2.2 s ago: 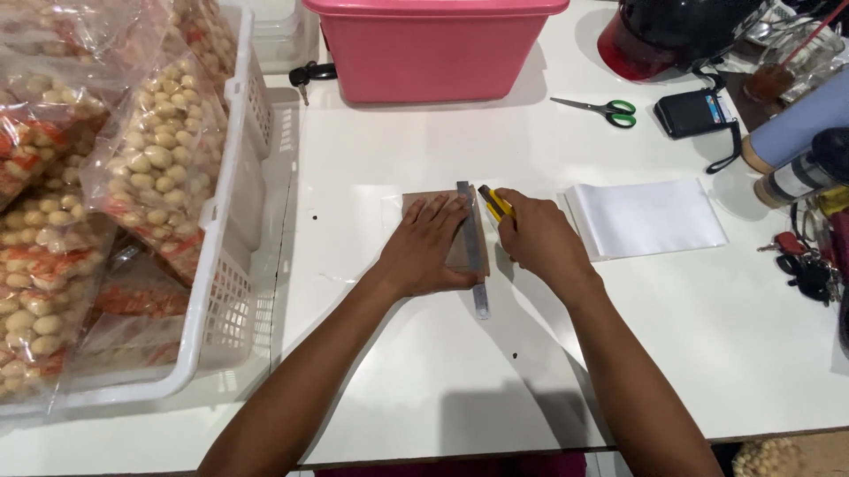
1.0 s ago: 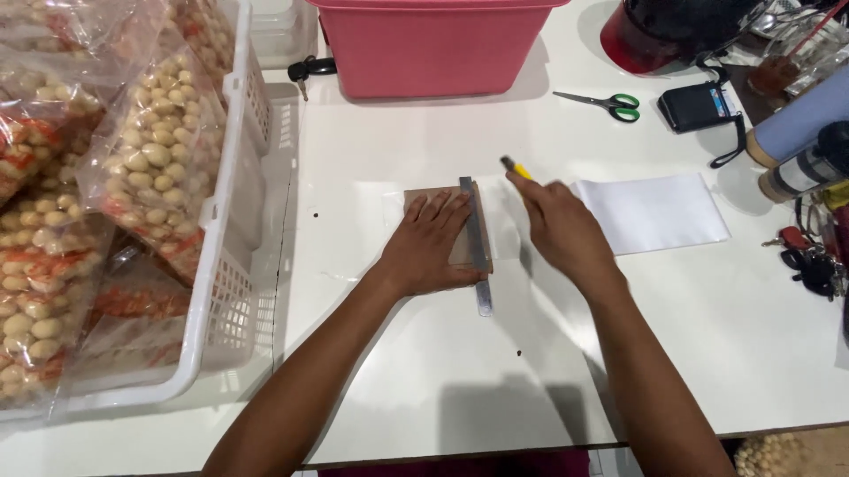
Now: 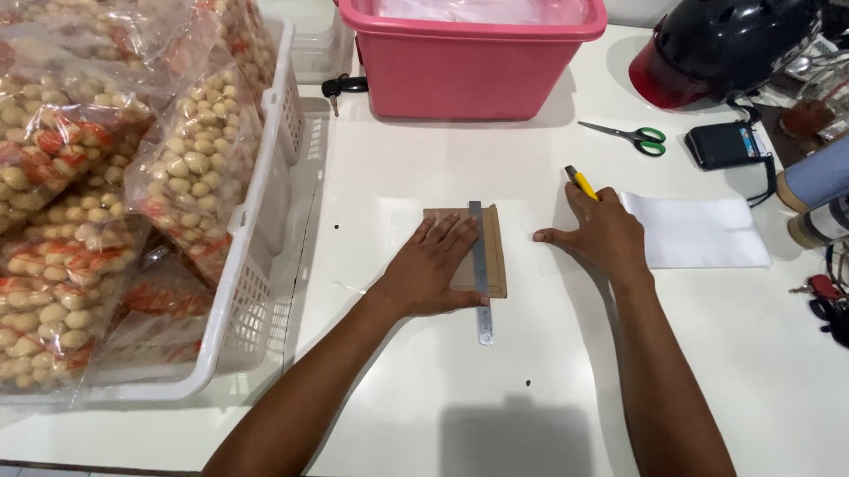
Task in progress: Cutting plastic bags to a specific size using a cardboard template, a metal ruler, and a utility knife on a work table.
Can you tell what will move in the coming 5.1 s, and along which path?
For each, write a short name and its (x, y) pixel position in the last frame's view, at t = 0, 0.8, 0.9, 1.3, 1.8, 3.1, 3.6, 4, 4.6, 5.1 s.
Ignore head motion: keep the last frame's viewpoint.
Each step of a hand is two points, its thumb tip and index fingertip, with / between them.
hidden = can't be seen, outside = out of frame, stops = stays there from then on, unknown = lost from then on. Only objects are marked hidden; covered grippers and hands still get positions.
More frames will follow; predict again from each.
yellow utility knife: (586, 189) (544, 208) (545, 208) stops
short clear plastic bag: (435, 232) (451, 235) (453, 235) (453, 235) (452, 237) (480, 213) (479, 220) (471, 229) (480, 229) (479, 231)
left hand: (491, 299)/(477, 230) (452, 237)/(463, 197) (434, 238)/(445, 186) (440, 239)/(441, 185) (451, 224)/(409, 164) (431, 201)/(440, 206) (427, 217)/(433, 217) (449, 226)/(442, 222) (468, 232)/(468, 222) (471, 232)/(468, 226)
right hand: (535, 233)/(572, 190) (532, 226)/(527, 211) (533, 228)/(528, 209) (489, 231)/(486, 232) (486, 237)/(488, 234) (522, 216)/(529, 210) (535, 210)/(524, 215) (514, 238)/(513, 230) (496, 243)/(509, 203) (495, 241)/(540, 185)

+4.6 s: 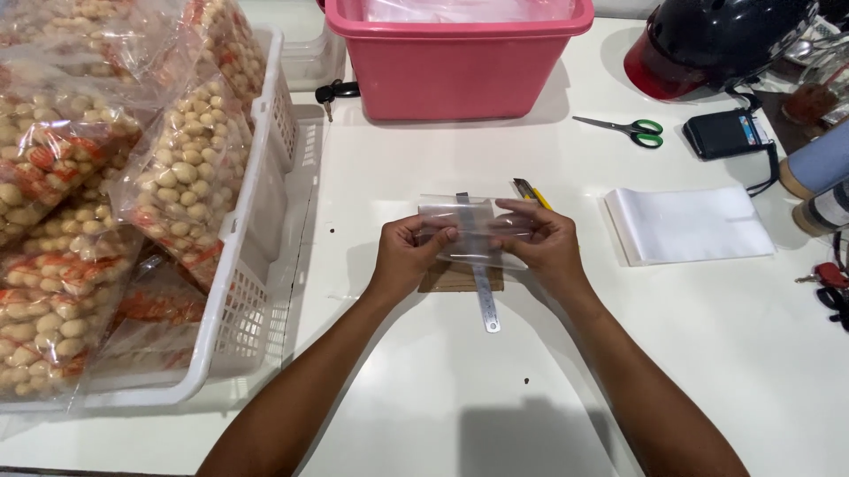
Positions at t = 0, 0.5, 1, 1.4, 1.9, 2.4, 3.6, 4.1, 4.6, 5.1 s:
short clear plastic bag: (470, 231) (469, 232) (466, 226) (470, 238) (473, 266) (470, 247) (511, 88) (495, 28) outside outside
left hand: (458, 233)/(457, 223) (460, 234)/(457, 227) (449, 228)/(447, 223) (428, 209)/(435, 204) (471, 244)/(475, 242) (434, 214)/(441, 207) (450, 233)/(446, 224) (461, 250)/(459, 248) (460, 244)/(457, 243) (458, 247)/(452, 258)
right hand: (486, 244)/(499, 203) (485, 242)/(529, 184) (498, 231)/(508, 194) (494, 236)/(497, 217) (491, 254)/(484, 249) (499, 247)/(501, 234) (560, 122)/(568, 114) unknown

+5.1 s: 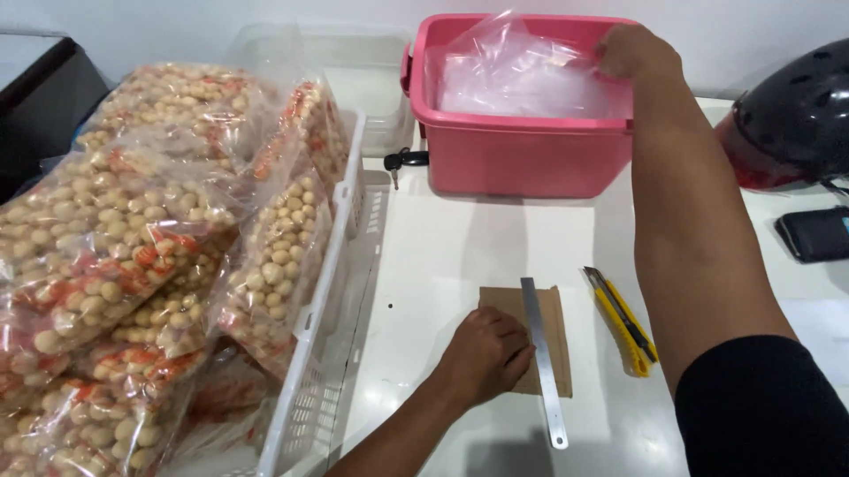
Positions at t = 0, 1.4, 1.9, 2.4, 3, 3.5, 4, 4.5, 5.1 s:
short clear plastic bag: (547, 60) hidden hidden hidden (502, 234) (505, 242) (503, 250) stops
left hand: (528, 344)/(520, 355) (530, 346)/(522, 345) (531, 344)/(522, 344) (523, 340)/(522, 321) (523, 339)/(504, 295) (526, 338)/(512, 298) stops

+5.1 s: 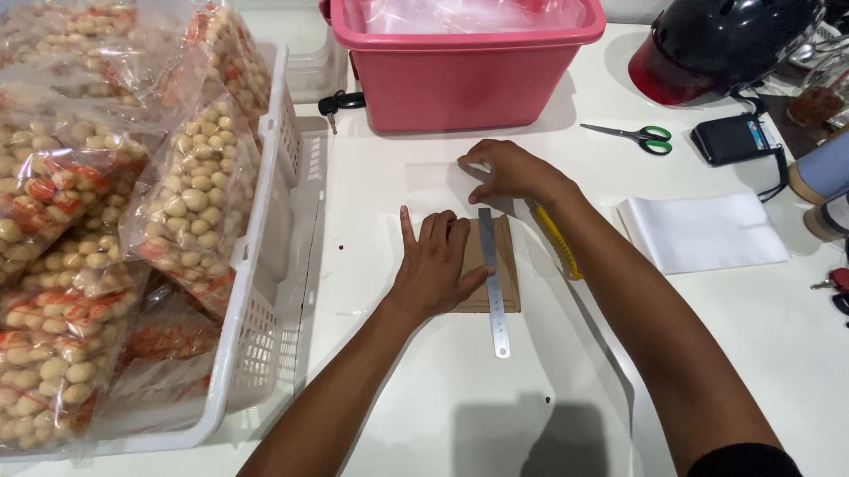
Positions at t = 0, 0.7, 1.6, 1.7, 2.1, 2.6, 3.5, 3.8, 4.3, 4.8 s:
yellow utility knife: (557, 241) (557, 241) (557, 241) (557, 241) (557, 241) (557, 241) (619, 274) (638, 288) (653, 313) (677, 352)
metal ruler: (494, 281) (494, 281) (494, 281) (494, 281) (494, 281) (494, 281) (498, 280) (501, 280) (501, 281) (504, 325)
left hand: (489, 266)/(465, 229) (489, 257)/(466, 228) (442, 245)/(408, 207) (442, 244)/(409, 207) (445, 244)/(415, 211) (446, 244)/(416, 208) (498, 304)/(492, 252) (505, 316)/(503, 254) (475, 275)/(472, 235) (455, 263)/(455, 241)
right hand: (472, 201)/(465, 163) (501, 194)/(491, 165) (517, 276)/(514, 252) (517, 276)/(515, 251) (518, 274)/(515, 250) (517, 274)/(516, 255) (593, 284)/(599, 267) (605, 306)/(613, 282) (540, 312)/(527, 277) (531, 367)/(527, 348)

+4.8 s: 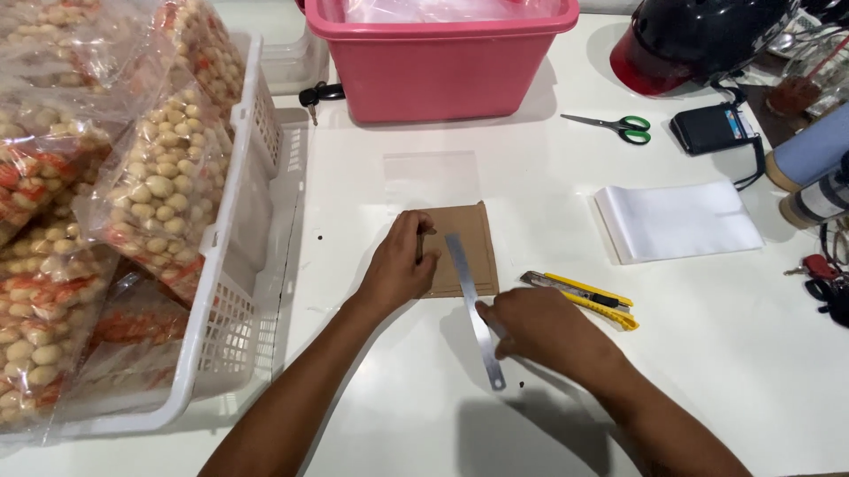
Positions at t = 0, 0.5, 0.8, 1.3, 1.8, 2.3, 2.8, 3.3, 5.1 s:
metal ruler: (475, 310) (475, 348) (475, 348) (475, 349) (484, 381) stops
long clear plastic bag: hidden hidden hidden hidden hidden (573, 232) (508, 240) (482, 245) (527, 243)
stack of whitish plastic bags: (678, 221) (678, 221) (678, 221) (678, 221) (678, 221) (680, 224) (632, 231) (617, 233) (764, 254)
left hand: (429, 251)/(429, 229) (433, 245)/(438, 235) (457, 264)/(441, 233) (455, 264)/(441, 233) (467, 287)/(441, 234) (454, 266)/(441, 235) (439, 245)/(444, 235) (457, 267)/(454, 240) (443, 273)/(441, 234)
right hand: (501, 351)/(498, 333) (531, 275)/(526, 271) (538, 307)/(539, 294) (499, 289)/(494, 262) (541, 252)/(561, 218) (552, 244)/(557, 235) (508, 245)/(504, 234) (487, 263)/(469, 243) (803, 260)/outside

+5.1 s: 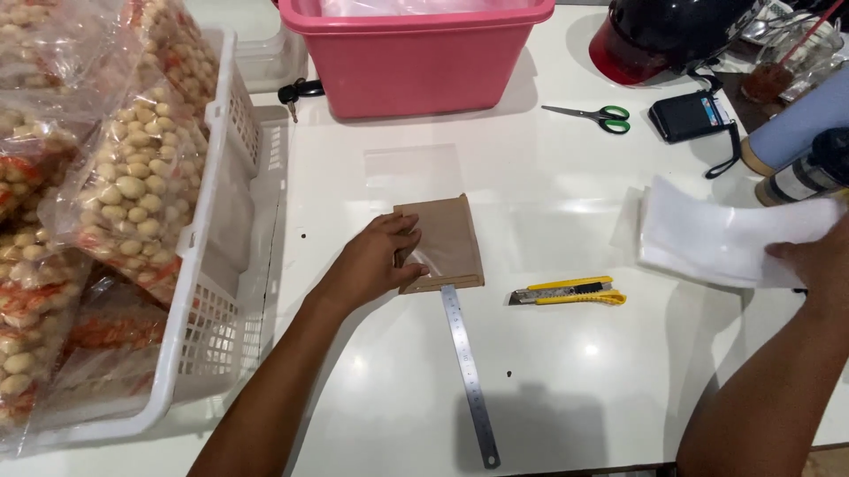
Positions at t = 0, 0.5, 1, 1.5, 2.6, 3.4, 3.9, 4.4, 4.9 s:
metal ruler: (470, 374) (470, 374) (470, 374) (470, 374) (472, 381) (484, 382) (465, 270) stops
long clear plastic bag: (504, 238) (485, 240) (474, 240) (476, 240) stops
stack of whitish plastic bags: (736, 241) (685, 240) stops
left hand: (422, 271)/(420, 232) (408, 260)/(401, 250) (454, 262)/(458, 234) (452, 263)/(457, 232) (438, 255)/(447, 217) (431, 257)/(447, 221) (434, 256)/(446, 212) (449, 258)/(456, 231) (461, 274)/(455, 229)
right hand: (775, 246)/(845, 202) (506, 256)/(503, 225) (488, 256)/(487, 224) (495, 257)/(494, 221) (470, 377)/(449, 316) (504, 448)/(485, 424) (465, 310)/(449, 276) (476, 336)/(449, 267) (456, 177)/(441, 155)

